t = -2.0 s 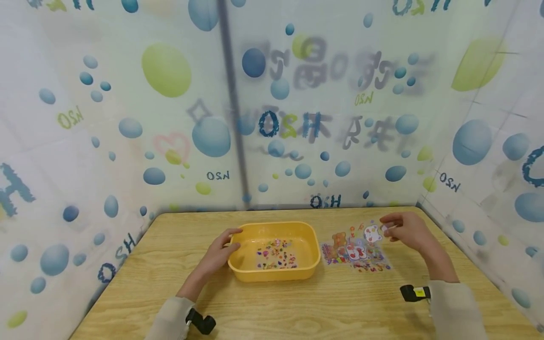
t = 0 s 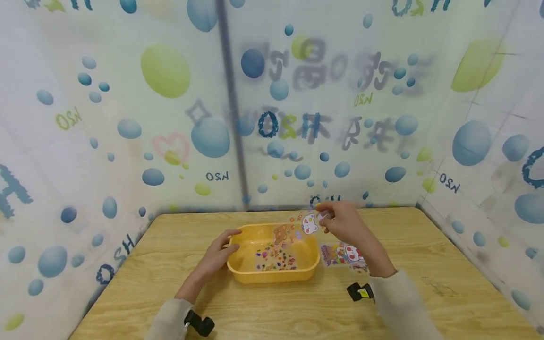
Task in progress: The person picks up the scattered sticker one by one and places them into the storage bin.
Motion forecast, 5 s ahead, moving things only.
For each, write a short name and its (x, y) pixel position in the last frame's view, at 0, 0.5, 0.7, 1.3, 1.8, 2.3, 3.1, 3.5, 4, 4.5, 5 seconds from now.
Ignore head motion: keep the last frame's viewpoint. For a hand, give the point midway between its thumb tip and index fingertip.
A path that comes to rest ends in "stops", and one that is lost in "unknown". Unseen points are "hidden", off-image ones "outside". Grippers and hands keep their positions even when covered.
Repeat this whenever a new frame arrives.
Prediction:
clear sticker sheet with brown bear and white cat: (298, 229) (270, 235) (264, 239) (263, 247) (263, 249) (266, 251) (269, 254) stops
right hand: (313, 215) (278, 220) (271, 222) (265, 225) (270, 228) (272, 230) (282, 235) (288, 240) (290, 247) (290, 250) (288, 244)

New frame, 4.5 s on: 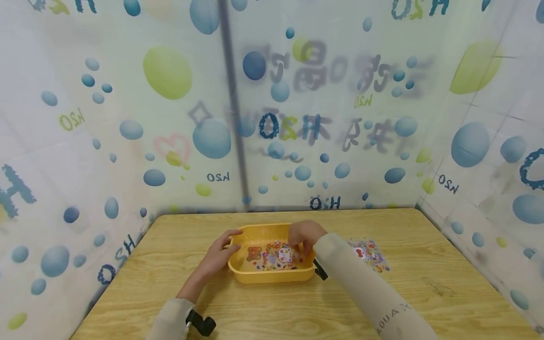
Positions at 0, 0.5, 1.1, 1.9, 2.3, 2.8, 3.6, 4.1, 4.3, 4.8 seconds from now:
right hand: (291, 251) (288, 244) (300, 226) (347, 235) (362, 237) (366, 246) (365, 252) stops

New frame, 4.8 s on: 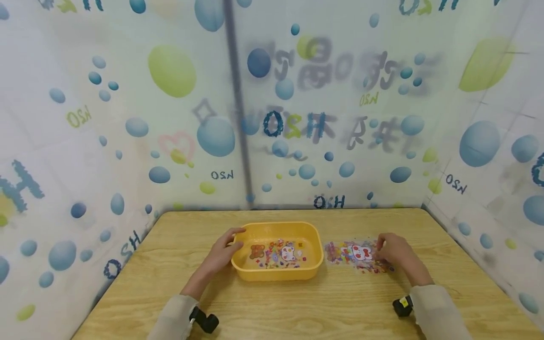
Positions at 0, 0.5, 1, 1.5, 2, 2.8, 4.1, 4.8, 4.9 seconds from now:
clear sticker sheet with red-bow Hello Kitty: (355, 252) (355, 252) (356, 251) (357, 248) (359, 243) (360, 234) (353, 224) (318, 227) (313, 227)
right hand: (373, 253) (371, 253) (372, 246) (374, 239) (376, 232) (377, 224) (371, 215) (333, 215) (327, 215)

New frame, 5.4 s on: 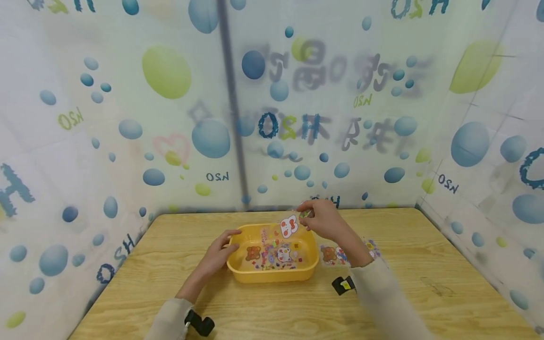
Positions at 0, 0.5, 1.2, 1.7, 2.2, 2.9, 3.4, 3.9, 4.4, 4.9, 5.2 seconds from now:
clear sticker sheet with red-bow Hello Kitty: (283, 230) (263, 237) (260, 248) (263, 251) (265, 252) (269, 252) stops
right hand: (293, 217) (269, 222) (266, 230) (270, 235) (273, 234) (280, 237) (282, 237) (285, 240) (288, 246) (286, 245) (290, 248)

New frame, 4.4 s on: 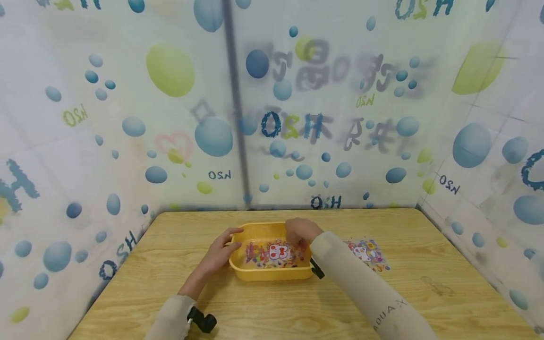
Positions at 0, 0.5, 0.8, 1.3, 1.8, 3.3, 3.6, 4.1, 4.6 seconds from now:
right hand: (290, 245) (288, 244) (291, 247) (288, 239) (302, 228) (354, 237) (360, 238) (359, 244) (363, 249)

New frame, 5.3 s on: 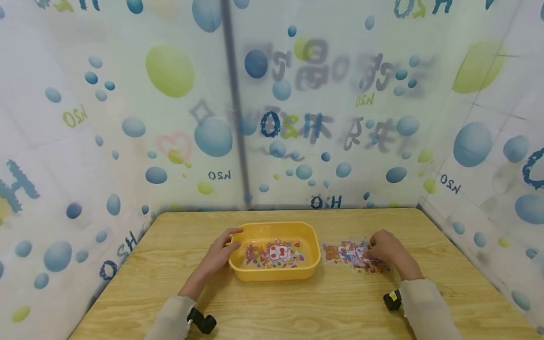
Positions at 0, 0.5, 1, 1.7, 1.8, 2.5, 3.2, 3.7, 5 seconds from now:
clear sticker sheet with brown bear and white cat: (351, 252) (351, 252) (351, 252) (352, 252) (352, 252) (353, 251) (356, 248) (358, 243) (358, 225)
right hand: (365, 255) (365, 255) (364, 252) (366, 252) (365, 253) (369, 248) (373, 239) (374, 232) (375, 216)

